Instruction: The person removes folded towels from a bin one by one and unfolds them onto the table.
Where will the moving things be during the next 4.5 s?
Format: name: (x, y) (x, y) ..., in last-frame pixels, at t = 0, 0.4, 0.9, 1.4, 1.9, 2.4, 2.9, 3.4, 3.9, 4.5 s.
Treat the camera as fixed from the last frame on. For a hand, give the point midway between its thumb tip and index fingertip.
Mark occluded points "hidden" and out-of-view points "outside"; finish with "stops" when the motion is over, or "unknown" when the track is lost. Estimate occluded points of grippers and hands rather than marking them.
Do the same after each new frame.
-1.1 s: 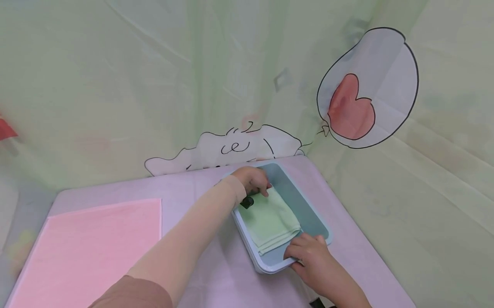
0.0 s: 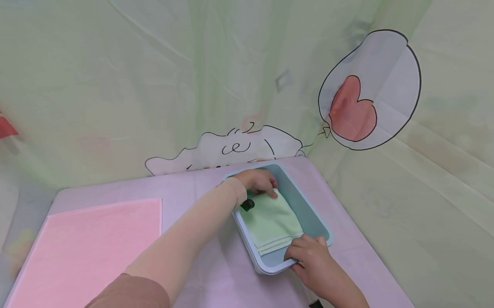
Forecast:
light green towel: (273, 222) (273, 224) (274, 224) (274, 224) (275, 222) (277, 214) (276, 207) (270, 200) (260, 191) (239, 193)
light blue plastic bin: (279, 219) (279, 219) (278, 220) (277, 220) (279, 220) (279, 220) (278, 218) (278, 216) (279, 213) (285, 204)
left hand: (288, 195) (288, 197) (293, 199) (298, 202) (300, 200) (300, 192) (299, 183) (292, 175) (283, 162) (261, 162)
right hand: (300, 265) (300, 265) (301, 265) (300, 264) (299, 264) (300, 264) (297, 262) (297, 257) (297, 249) (298, 240)

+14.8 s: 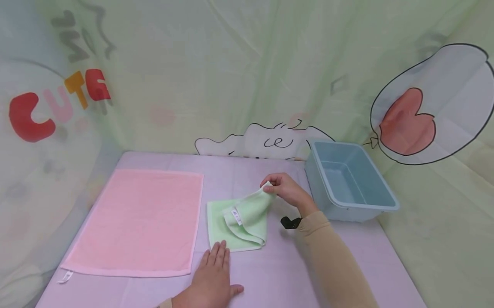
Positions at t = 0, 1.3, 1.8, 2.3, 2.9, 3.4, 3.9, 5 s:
light green towel: (240, 221) (248, 219) (253, 223) (254, 225) (256, 227) (259, 236) (259, 240) (255, 240)
left hand: (247, 267) (237, 239) (237, 220) (239, 212) unknown
right hand: (273, 188) (297, 221) (305, 234) (307, 248) (310, 258) (305, 257) (286, 219) (264, 192)

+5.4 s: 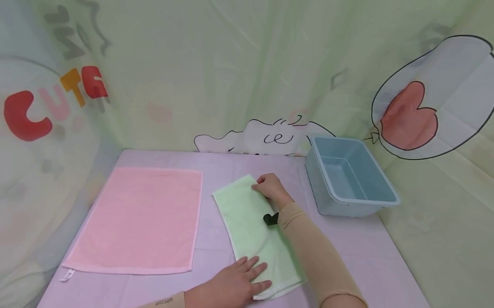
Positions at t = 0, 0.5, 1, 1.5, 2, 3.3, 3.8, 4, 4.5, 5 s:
light green towel: (256, 236) (256, 235) (248, 234) (239, 228) (231, 226) stops
left hand: (275, 292) (261, 283) (247, 279) (227, 268) (215, 260) (226, 262) (229, 261) (231, 260) (235, 259) (235, 234)
right hand: (266, 186) (274, 186) (273, 186) (270, 183) (264, 182) (216, 208) (221, 217) (222, 216) (230, 212) (242, 210)

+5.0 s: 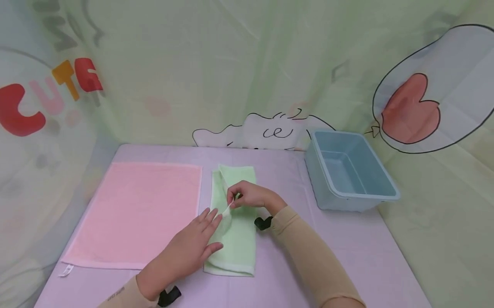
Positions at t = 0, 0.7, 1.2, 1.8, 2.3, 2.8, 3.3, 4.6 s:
light green towel: (233, 222) (233, 221) (233, 220) (239, 220) (245, 219) (249, 221) stops
left hand: (234, 229) (230, 220) (236, 227) unknown
right hand: (241, 206) (252, 204) (260, 206) (281, 209) (298, 215) (309, 218) (312, 219) (312, 234)

